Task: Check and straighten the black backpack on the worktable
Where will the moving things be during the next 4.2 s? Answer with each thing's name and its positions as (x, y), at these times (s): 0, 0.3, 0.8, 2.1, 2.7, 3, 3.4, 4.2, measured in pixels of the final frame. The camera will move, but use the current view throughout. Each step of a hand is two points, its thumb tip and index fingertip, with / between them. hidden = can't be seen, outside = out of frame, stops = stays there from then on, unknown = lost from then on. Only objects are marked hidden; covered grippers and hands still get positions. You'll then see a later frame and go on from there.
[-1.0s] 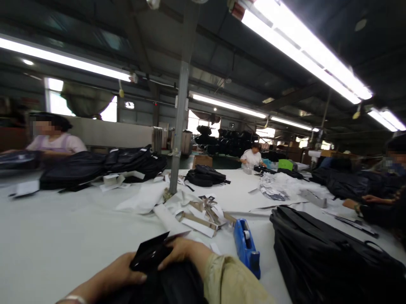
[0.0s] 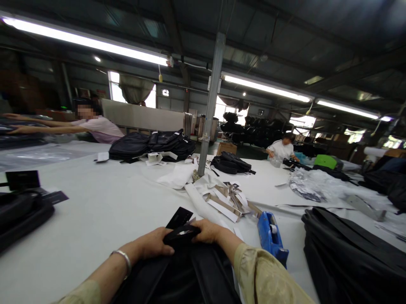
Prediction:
black backpack with hang tag: (180, 274) (181, 274) (182, 268) (182, 280) outside outside (167, 293) (163, 301)
left hand: (169, 253)/(175, 246) (176, 251)/(179, 244) (173, 246)/(177, 247) (168, 237)/(162, 242) (179, 258)/(185, 243) (180, 255)/(186, 242) outside outside
right hand: (193, 245)/(186, 236) (189, 249)/(188, 241) (188, 252)/(189, 246) (188, 248)/(189, 234) outside/(196, 276) outside outside outside

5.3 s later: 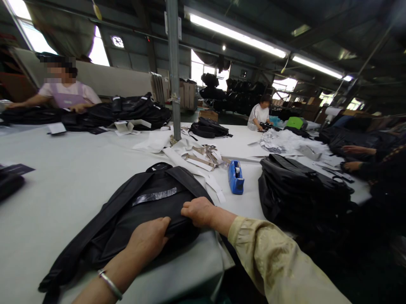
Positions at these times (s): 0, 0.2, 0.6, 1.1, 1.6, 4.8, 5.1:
black backpack with hang tag: (149, 211) (148, 211) (144, 213) (141, 216) (144, 215) (147, 221) (146, 214)
left hand: (167, 233)/(170, 227) (172, 224)/(174, 225) (168, 223)/(174, 223) (166, 237)/(175, 227) (167, 238)/(174, 228) (166, 221)/(173, 207) (178, 177)/(185, 179)
right hand: (191, 218)/(186, 216) (190, 218)/(188, 216) (179, 255)/(177, 234) (197, 231)/(193, 227) (199, 210)/(196, 209) (180, 171)/(187, 173) (181, 178)/(184, 183)

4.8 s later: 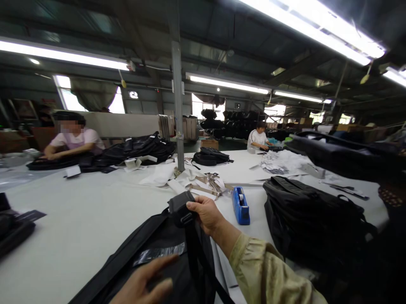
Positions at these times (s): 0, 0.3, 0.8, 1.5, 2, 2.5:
black backpack with hang tag: (155, 262) (153, 254) (150, 253) (151, 263) (157, 276) (161, 276)
left hand: (173, 261)/(179, 245) (184, 210)/(191, 212) (184, 210)/(192, 213) (177, 203)/(189, 206) (172, 189)/(183, 191) unknown
right hand: (185, 205)/(192, 206) (187, 211)/(190, 217) (187, 245)/(189, 249) (180, 228)/(180, 234) (178, 228)/(179, 233) (191, 263)/(196, 265)

